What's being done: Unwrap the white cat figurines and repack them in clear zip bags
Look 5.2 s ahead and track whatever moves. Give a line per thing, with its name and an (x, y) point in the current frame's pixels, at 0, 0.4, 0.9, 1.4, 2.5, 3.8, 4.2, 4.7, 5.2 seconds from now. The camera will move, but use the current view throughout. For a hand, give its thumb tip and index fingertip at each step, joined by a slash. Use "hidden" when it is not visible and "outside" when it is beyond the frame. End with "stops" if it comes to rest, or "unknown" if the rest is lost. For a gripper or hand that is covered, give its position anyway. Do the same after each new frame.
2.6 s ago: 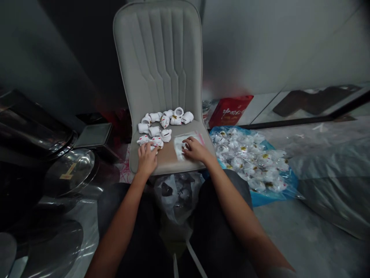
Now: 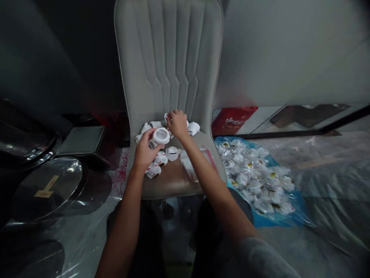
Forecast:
white cat figurine: (160, 137) (179, 153) (182, 155) (183, 157) (187, 156) (191, 169) (185, 168) (189, 166) (194, 167)
round white plug: (169, 118) (183, 149) (185, 153) (185, 155) (188, 155) hidden hidden (188, 164) hidden
left hand: (164, 146)/(158, 132) (176, 156)/(181, 141) (178, 158)/(185, 146) (179, 160)/(187, 147) (190, 166)/(188, 148) (190, 175)/(189, 159) (185, 168)/(183, 159) (191, 170)/(188, 162) (186, 166)/(184, 163)
right hand: (169, 119)/(168, 120) (184, 148)/(180, 147) (187, 155)/(183, 154) (187, 156)/(185, 155) (188, 155)/(186, 153) (193, 166)/(193, 165) (189, 170)/(188, 156) (190, 175)/(186, 156) (196, 174)/(191, 159)

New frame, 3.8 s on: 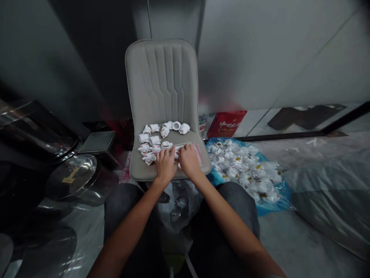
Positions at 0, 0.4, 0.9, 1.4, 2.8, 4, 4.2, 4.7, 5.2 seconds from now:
white cat figurine: (176, 153) (171, 150) (174, 150) (178, 150) (163, 157) stops
white cat figurine: (155, 141) (155, 141) (155, 141) (155, 141) (156, 138) (153, 126) (152, 127) (161, 134) (164, 136)
round white plug: hidden hidden hidden hidden hidden hidden (171, 124) (171, 132) (170, 131)
left hand: (176, 158)/(176, 147) (171, 151)/(171, 146) (176, 153)/(174, 147) (172, 149)/(172, 149) (160, 140)/(158, 134) (149, 122)/(152, 122) (147, 121)/(153, 122) (157, 127)/(164, 130) (156, 128)/(164, 131)
right hand: (178, 151)/(179, 151) (174, 151)/(174, 143) (175, 157)/(173, 143) (179, 155)/(178, 147) (158, 163)/(161, 155) unknown

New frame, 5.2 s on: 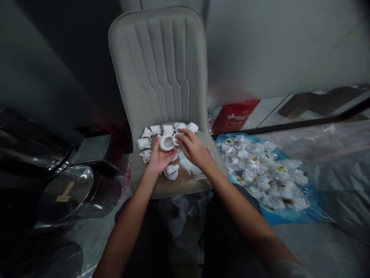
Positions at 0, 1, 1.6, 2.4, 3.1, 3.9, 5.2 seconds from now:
white cat figurine: (167, 143) (170, 147) (168, 147) (167, 145) (167, 146) (171, 143) (154, 143)
round white plug: (176, 140) (171, 146) (169, 146) (169, 144) (168, 145) (172, 142) hidden
left hand: (158, 136)/(168, 138) (165, 140)/(175, 140) (164, 139)/(176, 145) (162, 139)/(173, 139) (163, 139)/(173, 140) (164, 140)/(174, 136) (160, 140)/(157, 138)
right hand: (177, 141)/(173, 139) (178, 147)/(171, 146) (171, 149)/(168, 148) (171, 145)/(168, 145) (170, 146)/(168, 146) (175, 143)/(172, 140) (181, 122)/(176, 121)

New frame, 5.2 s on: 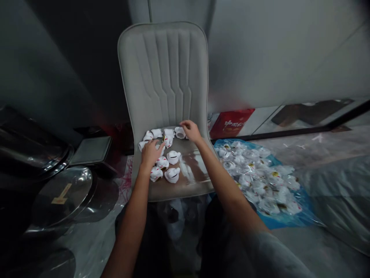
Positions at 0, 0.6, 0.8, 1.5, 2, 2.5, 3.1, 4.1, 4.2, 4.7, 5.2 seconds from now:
white cat figurine: (143, 145) (148, 146) (144, 144) (174, 145) (177, 148) (176, 150) (179, 155) (179, 155) (179, 155) (181, 155) (181, 152)
round white plug: hidden hidden (187, 141) (197, 159) (193, 161) (193, 153) (179, 153) (179, 154) (179, 154) (182, 154) (182, 151)
left hand: (163, 144)/(159, 142) (150, 148)/(147, 143) (148, 145)/(144, 138) (161, 145)/(174, 141) (166, 145)/(178, 142) (164, 144)/(177, 145) (169, 145)/(178, 149) (171, 144)/(179, 151) (171, 144)/(180, 151) (172, 146)/(183, 151) (171, 147)/(180, 145)
right hand: (183, 126)/(179, 126) (171, 121)/(173, 125) (186, 137)/(186, 136) (198, 159)/(196, 159) (197, 162)/(194, 161) (193, 155)/(192, 155) (181, 154)/(178, 155) (183, 156)/(180, 156) (183, 156)/(181, 155) (184, 156)/(182, 154) (184, 152)/(180, 151)

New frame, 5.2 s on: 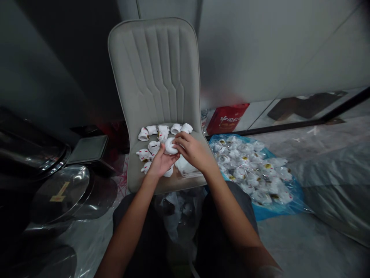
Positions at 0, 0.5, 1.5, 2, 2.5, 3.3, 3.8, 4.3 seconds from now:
white cat figurine: (171, 146) (172, 147) (172, 146) (162, 141) (146, 142) stops
left hand: (164, 141)/(172, 140) (165, 142)/(173, 141) (170, 145)/(169, 143) (167, 141)/(157, 135) (149, 145)/(146, 137) (142, 133)/(143, 135) (147, 132)/(145, 130) (192, 183)/(199, 185)
right hand: (174, 146)/(171, 145) (176, 146)/(175, 146) (177, 145)/(174, 146) (177, 139)/(174, 142) (162, 140)/(164, 131) (173, 138)/(171, 138) (187, 137)/(185, 140) (194, 157)/(190, 159)

